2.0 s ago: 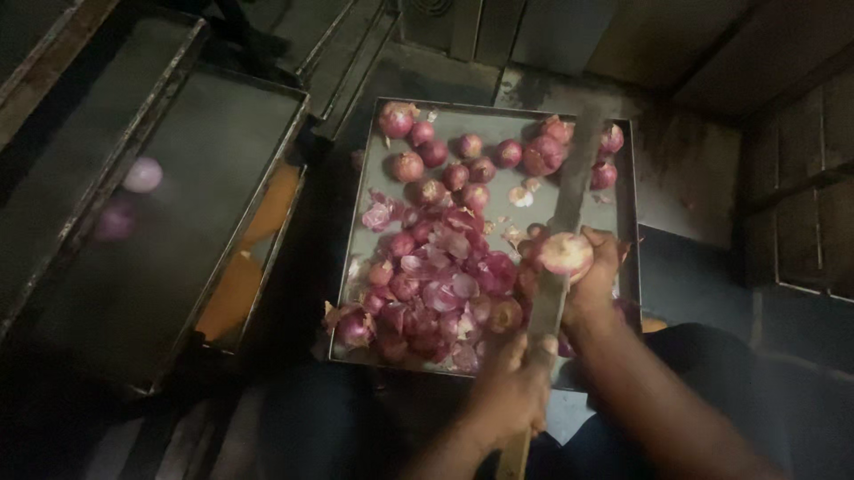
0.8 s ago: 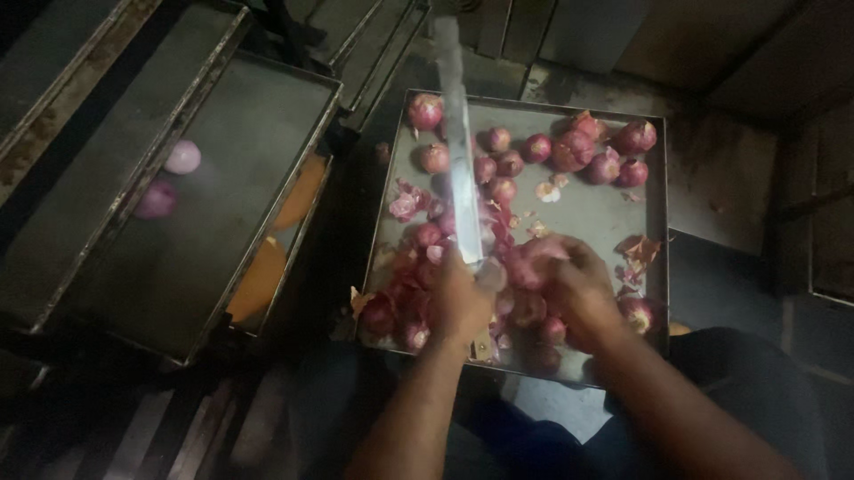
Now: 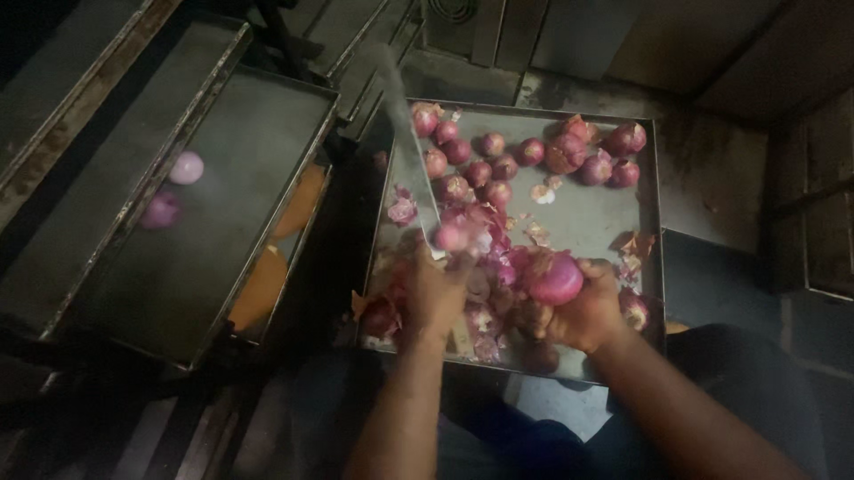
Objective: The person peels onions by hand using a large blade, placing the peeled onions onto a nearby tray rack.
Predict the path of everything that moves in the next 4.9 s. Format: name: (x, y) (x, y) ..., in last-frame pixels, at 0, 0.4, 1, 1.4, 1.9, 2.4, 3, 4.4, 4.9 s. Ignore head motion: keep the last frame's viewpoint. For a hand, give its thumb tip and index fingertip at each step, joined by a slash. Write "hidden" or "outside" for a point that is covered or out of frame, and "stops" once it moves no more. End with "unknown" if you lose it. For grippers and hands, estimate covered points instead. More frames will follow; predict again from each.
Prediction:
long knife with wooden handle: (424, 207) (522, 234) (527, 280) (526, 213) (511, 261) (517, 254) (459, 223) (478, 207) (497, 217)
red onion: (554, 279) (547, 258) (561, 247) (551, 236) (555, 235) (557, 243) (537, 264) (538, 300) (535, 279)
left hand: (464, 249)/(449, 238) (531, 293)/(514, 278) (530, 316)/(527, 320) (535, 314)/(523, 307) (517, 304)/(504, 287) (511, 291)/(514, 306) (477, 256)/(474, 260) (476, 262)/(468, 262) (497, 267)/(492, 272)
right hand: (588, 261)/(532, 266) (568, 241)/(542, 239) (551, 265)/(563, 224) (548, 254)/(568, 219) (556, 250)/(561, 224) (554, 257)/(552, 229) (547, 272)/(543, 240) (564, 317)/(542, 269) (539, 286)/(527, 251)

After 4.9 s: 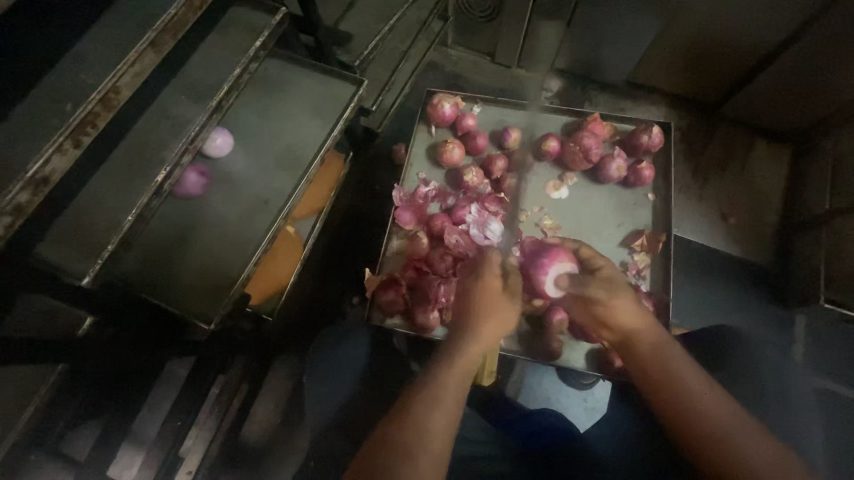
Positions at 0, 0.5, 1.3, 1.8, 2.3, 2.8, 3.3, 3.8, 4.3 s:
long knife with wooden handle: (518, 207) (506, 222) (502, 229) (505, 217) (483, 213) (522, 228) (503, 216) (509, 224) (487, 212)
red onion: (550, 271) (549, 270) (550, 263) (559, 272) (541, 269) (562, 256) (546, 257) stops
left hand: (514, 255)/(508, 260) (511, 258)/(505, 262) (500, 260)/(493, 254) (505, 254)/(503, 267) (501, 262)/(489, 248) (519, 267)/(519, 266) (505, 250)/(498, 251) (504, 254)/(500, 257) (501, 247)/(490, 251)
right hand: (554, 277)/(543, 244) (553, 279)/(554, 242) (554, 271)/(559, 239) (565, 282)/(558, 245) (554, 280)/(534, 245) (575, 256)/(557, 236) (557, 264)/(544, 239) stops

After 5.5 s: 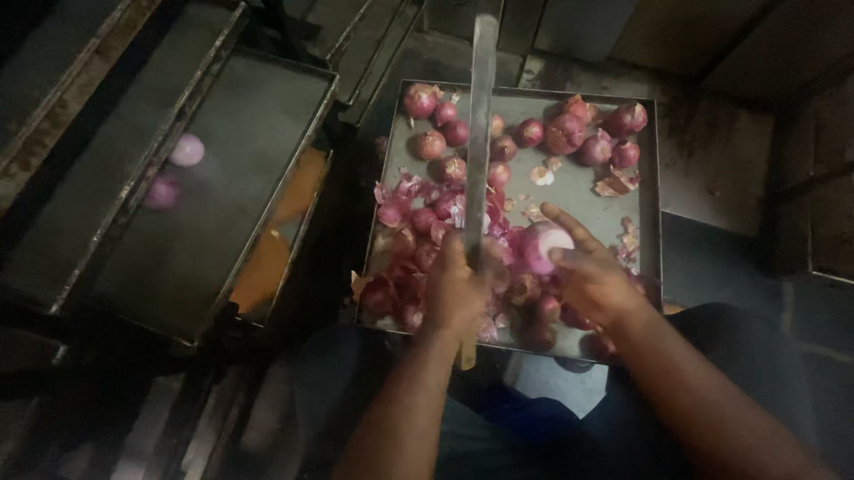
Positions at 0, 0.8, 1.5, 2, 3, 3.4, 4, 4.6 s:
long knife with wooden handle: (476, 193) (559, 214) (516, 182) (478, 223) (517, 212) (556, 199) (519, 207) (526, 186)
left hand: (498, 248)/(478, 243) (530, 272)/(515, 268) (518, 261)/(501, 247) (515, 249)/(493, 245) (521, 258)/(512, 257) (533, 263)/(517, 263) (512, 259)/(496, 259) (524, 263)/(504, 256)
right hand: (554, 254)/(546, 211) (557, 254)/(551, 226) (550, 261)/(539, 230) (571, 237)/(546, 230) (581, 227)/(557, 219) (565, 243)/(561, 223) (573, 233)/(564, 220) (543, 253)/(552, 223)

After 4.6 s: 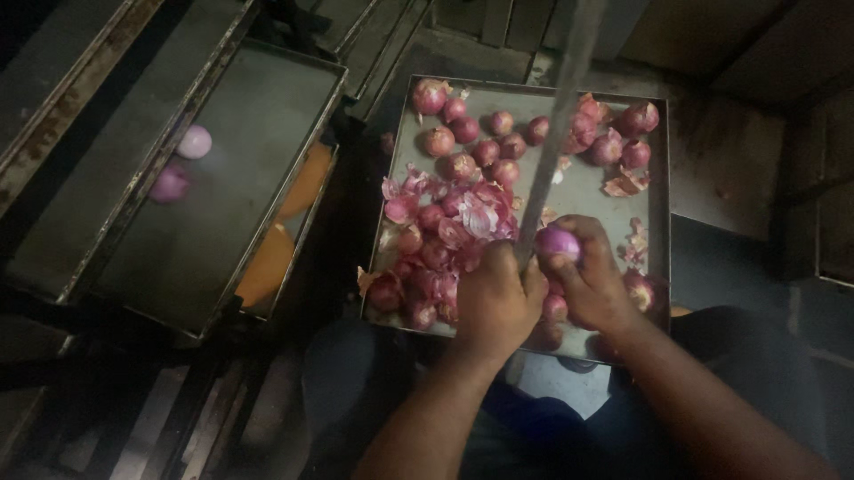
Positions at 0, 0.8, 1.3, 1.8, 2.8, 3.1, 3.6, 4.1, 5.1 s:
long knife with wooden handle: (542, 187) (517, 196) (534, 198) (522, 195) (518, 215) (488, 217) (500, 258) (568, 248) (622, 277)
red onion: (558, 248) (556, 250) (553, 257) (556, 256) (566, 251) (562, 260) (586, 245) (592, 259) (558, 263)
left hand: (537, 264)/(516, 257) (532, 265)/(506, 248) (534, 267)/(512, 260) (530, 269)/(510, 256) (533, 261)/(513, 253) (521, 261)/(503, 251) (516, 253)/(517, 261) (563, 282)/(550, 294) (613, 309)/(585, 325)
right hand: (554, 255)/(564, 225) (554, 258)/(563, 227) (542, 271)/(559, 231) (571, 248)/(554, 229) (589, 243)/(566, 222) (562, 266)/(560, 229) (622, 225)/(574, 222) (620, 227)/(576, 224) (579, 237)/(555, 233)

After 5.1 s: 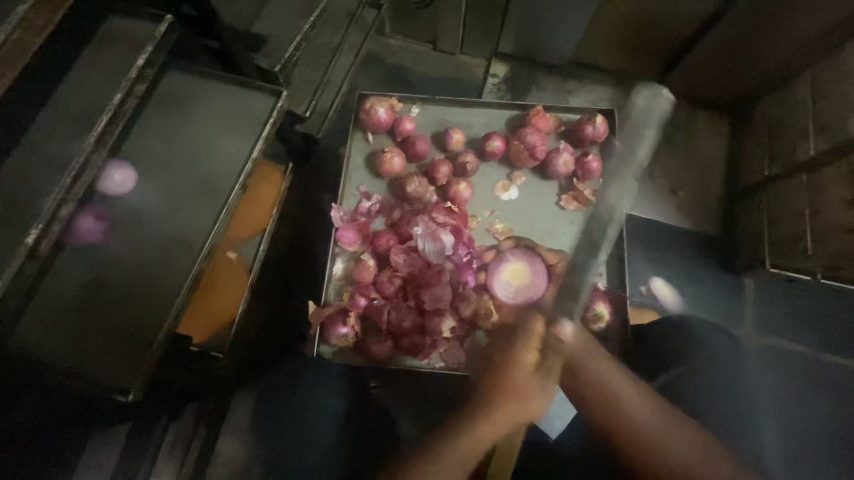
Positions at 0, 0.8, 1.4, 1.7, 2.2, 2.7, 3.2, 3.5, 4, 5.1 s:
long knife with wooden handle: (574, 293) (444, 298) (437, 263) (444, 283) (453, 251) (511, 231) (544, 256) (534, 256) (521, 262) (387, 187)
red onion: (516, 276) (394, 230) (145, 218) stops
large red onion: (527, 147) (527, 147) (527, 147) (527, 147) (550, 158) (554, 246) (575, 263) (556, 262) (533, 265) (496, 276)
left hand: (566, 329)/(541, 345) (450, 280)/(423, 255) (454, 284)/(445, 253) (470, 292)/(476, 301) (464, 291)/(455, 282) (500, 304)/(504, 315) (533, 337)/(532, 333) (531, 335)/(527, 333) (529, 323)/(506, 300) (451, 278)/(433, 253)
right hand: (531, 253)/(508, 249) (381, 235)/(375, 203) (465, 231)/(455, 224) (577, 259)/(582, 245) (517, 198)/(517, 171) (584, 214)/(535, 211) (593, 220)/(553, 215) (570, 226)/(524, 225) (542, 235)/(513, 240) (492, 292)/(498, 259)

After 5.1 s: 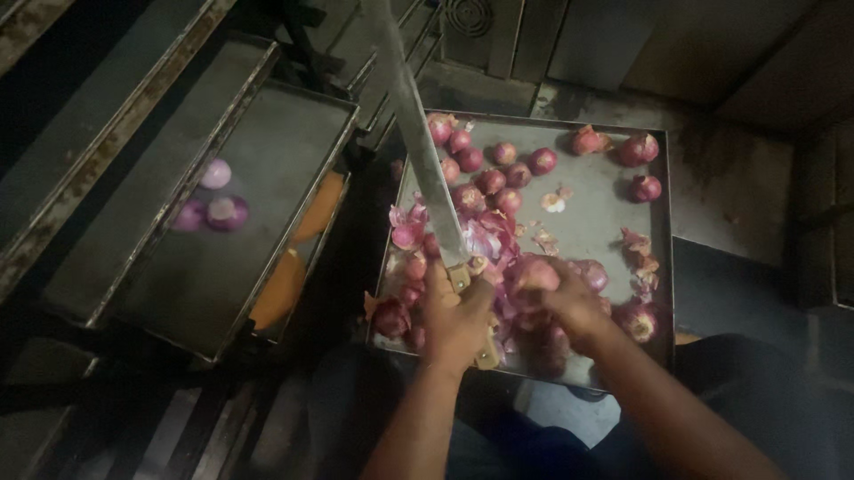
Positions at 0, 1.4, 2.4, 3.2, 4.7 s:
long knife with wooden handle: (435, 193) (543, 272) (523, 220) (438, 200) (456, 219)
large red onion: (532, 281) (574, 242) (563, 249) (573, 282) (546, 300)
left hand: (490, 278)/(474, 256) (547, 336)/(542, 331) (524, 303)/(514, 304) (489, 268)/(467, 255) (491, 276)/(473, 257)
right hand: (528, 298)/(535, 268) (556, 266)/(569, 222) (566, 259)/(555, 229) (603, 267)/(549, 260) (588, 304)/(531, 268)

